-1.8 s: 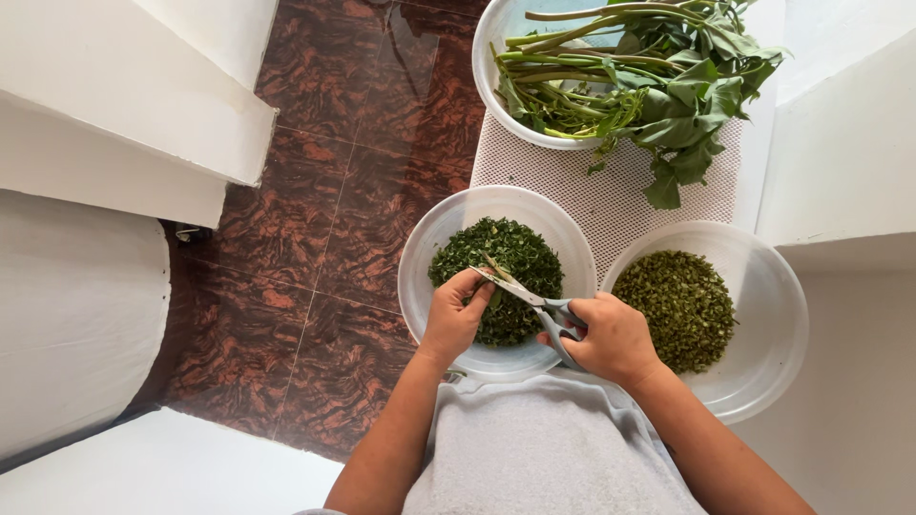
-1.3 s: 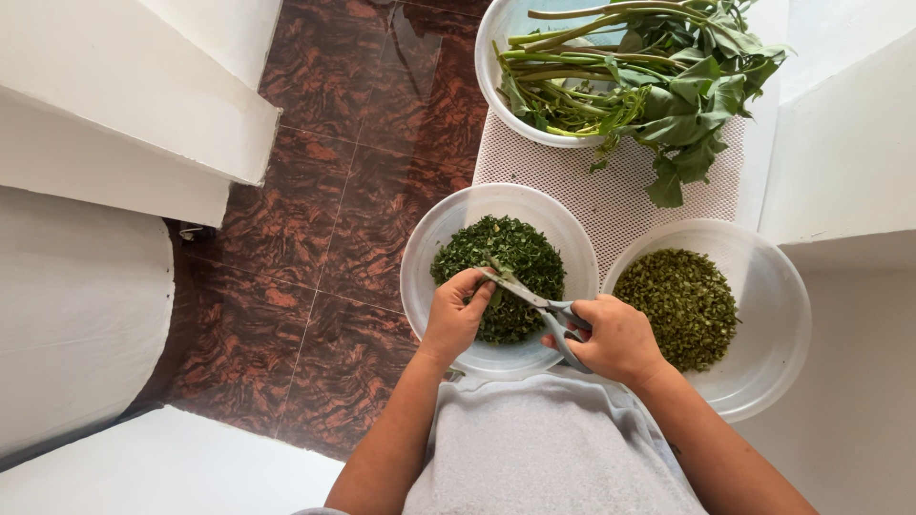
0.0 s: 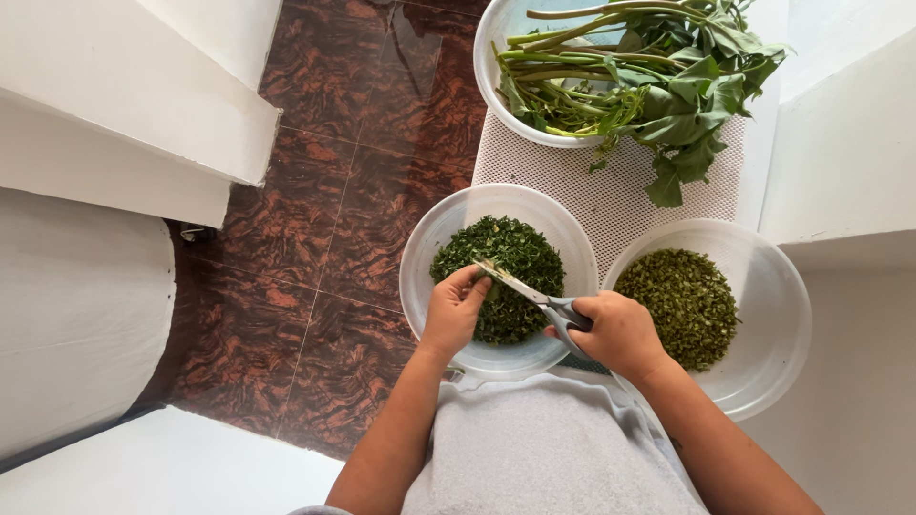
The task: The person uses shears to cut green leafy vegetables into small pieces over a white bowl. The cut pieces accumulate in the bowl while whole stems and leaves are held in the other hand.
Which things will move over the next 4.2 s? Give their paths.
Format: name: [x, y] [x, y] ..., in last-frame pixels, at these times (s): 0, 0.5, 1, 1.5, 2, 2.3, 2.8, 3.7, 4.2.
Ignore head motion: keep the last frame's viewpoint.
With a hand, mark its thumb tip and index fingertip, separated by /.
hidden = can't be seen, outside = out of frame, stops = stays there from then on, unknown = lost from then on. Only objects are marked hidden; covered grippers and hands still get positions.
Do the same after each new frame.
grey-handled kitchen shears: [541, 299] [509, 258] [510, 255] [513, 258] [523, 258] [520, 268] [526, 303] stops
small bunch of rolled green leaves with stem: [482, 275] [492, 282] [494, 276] [496, 278] [503, 282] [487, 274] [480, 270] [478, 269] [470, 274]
right hand: [548, 333]/[581, 328] [509, 289]/[517, 283] [504, 290]/[507, 286] [506, 289]/[509, 288] [511, 293]/[508, 289] [517, 308]/[528, 312] [521, 341]/[549, 337] [526, 342]/[543, 348] [524, 347]/[544, 347]

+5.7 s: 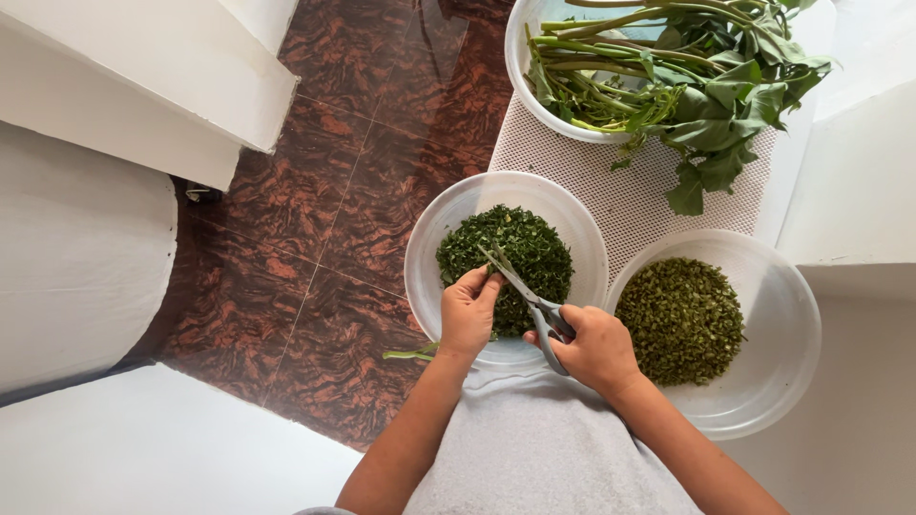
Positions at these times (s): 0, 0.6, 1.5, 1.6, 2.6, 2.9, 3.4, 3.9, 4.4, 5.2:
grey-handled kitchen shears: [531, 298] [535, 300] [553, 302] [555, 303] [561, 300] [557, 305] [552, 307] [561, 301] stops
small bunch of rolled green leaves with stem: [491, 272] [492, 277] [498, 282] [497, 282] [499, 291] [501, 290] [497, 285] [504, 293] [503, 292] [499, 284]
left hand: [498, 276]/[504, 265] [501, 279]/[507, 274] [504, 287]/[508, 286] [502, 286]/[506, 285] [499, 295]/[509, 288] [499, 295]/[509, 288] [500, 290]/[508, 283] [503, 301]/[510, 296] [506, 300]/[512, 296] [498, 291]/[504, 281]
right hand: [525, 338]/[569, 336] [535, 341]/[578, 338] [562, 331]/[588, 327] [562, 332]/[595, 327] [575, 339]/[600, 312] [570, 339]/[600, 318] [560, 342]/[595, 330] [576, 339]/[600, 310] [588, 326]/[602, 315] [581, 321]/[598, 310]

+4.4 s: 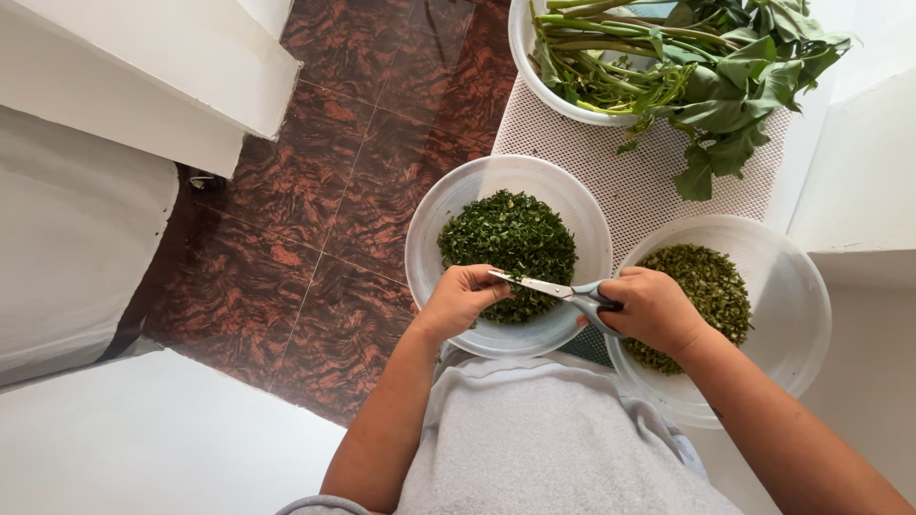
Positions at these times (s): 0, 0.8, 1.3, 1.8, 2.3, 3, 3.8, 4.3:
small bunch of rolled green leaves with stem: [505, 282] [501, 274] [502, 261] [502, 263] [504, 263] [501, 262] [504, 263] [494, 267]
left hand: [508, 289]/[514, 286] [500, 280]/[506, 271] [506, 267]/[510, 256] [504, 269]/[507, 259] [501, 270]/[503, 261] [500, 267]/[502, 258] [501, 273]/[500, 261] [502, 276]/[494, 242]
right hand: [592, 316]/[606, 305] [584, 310]/[601, 300] [559, 330]/[595, 321] [559, 331]/[599, 320] [566, 328]/[605, 315] [562, 325]/[587, 319] [566, 326]/[603, 316] [571, 330]/[586, 316]

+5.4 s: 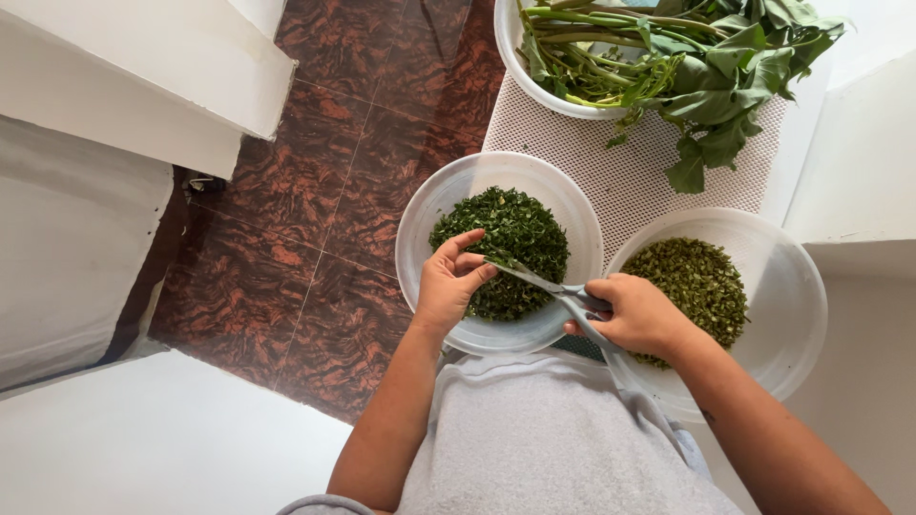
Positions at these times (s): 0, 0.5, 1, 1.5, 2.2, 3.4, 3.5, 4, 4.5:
grey-handled kitchen shears: [555, 290] [554, 292] [548, 296] [553, 288] [541, 292] [523, 258] [524, 252] [530, 244] [532, 228]
small bunch of rolled green leaves with stem: [492, 260] [489, 259] [489, 261] [488, 262] [485, 258] [513, 288] [516, 283] [521, 276] [516, 264]
left hand: [496, 268]/[483, 232] [493, 266]/[482, 233] [494, 267]/[482, 236] [493, 269]/[480, 235] [491, 262]/[477, 229] [518, 283]/[526, 263] [516, 276]/[525, 266] [517, 278]/[528, 277] [519, 277]/[518, 256]
right hand: [565, 332]/[601, 315] [559, 325]/[574, 321] [554, 333]/[577, 331] [557, 325]/[580, 326] [542, 326]/[559, 320] [523, 297]/[524, 278] [522, 290]/[521, 274] [529, 280]/[531, 260] [522, 265]/[525, 251]

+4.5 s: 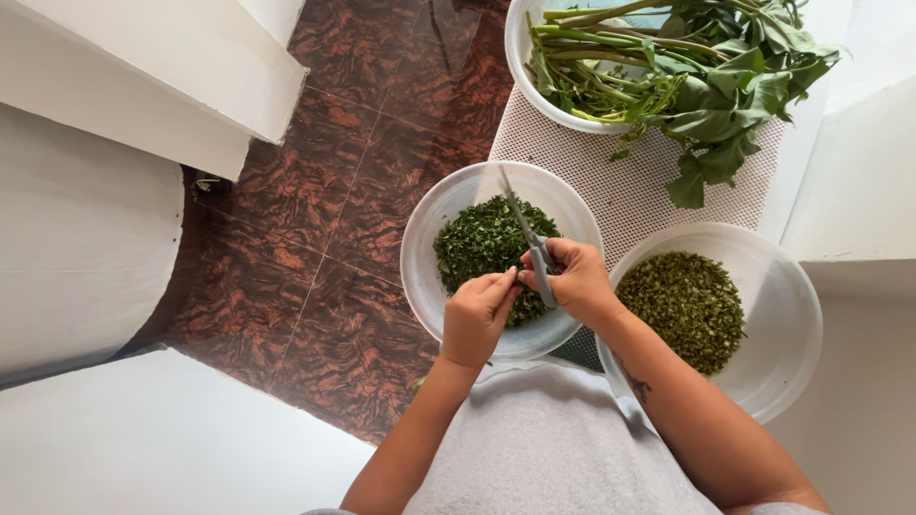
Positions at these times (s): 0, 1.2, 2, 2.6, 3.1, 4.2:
grey-handled kitchen shears: [532, 240] [541, 292] [545, 297] [553, 291] [533, 294] [528, 292]
small bunch of rolled green leaves with stem: [515, 275] [479, 266] [481, 261] stops
left hand: [518, 288]/[518, 267] [485, 270]/[480, 261] [484, 267]/[480, 259] [485, 266]/[483, 262] [493, 267]/[494, 258] [489, 263]/[493, 254]
right hand: [522, 275]/[525, 262] [548, 328]/[587, 316] [552, 332]/[590, 322] [564, 321]/[592, 317] [532, 332]/[570, 332] [525, 326]/[553, 327]

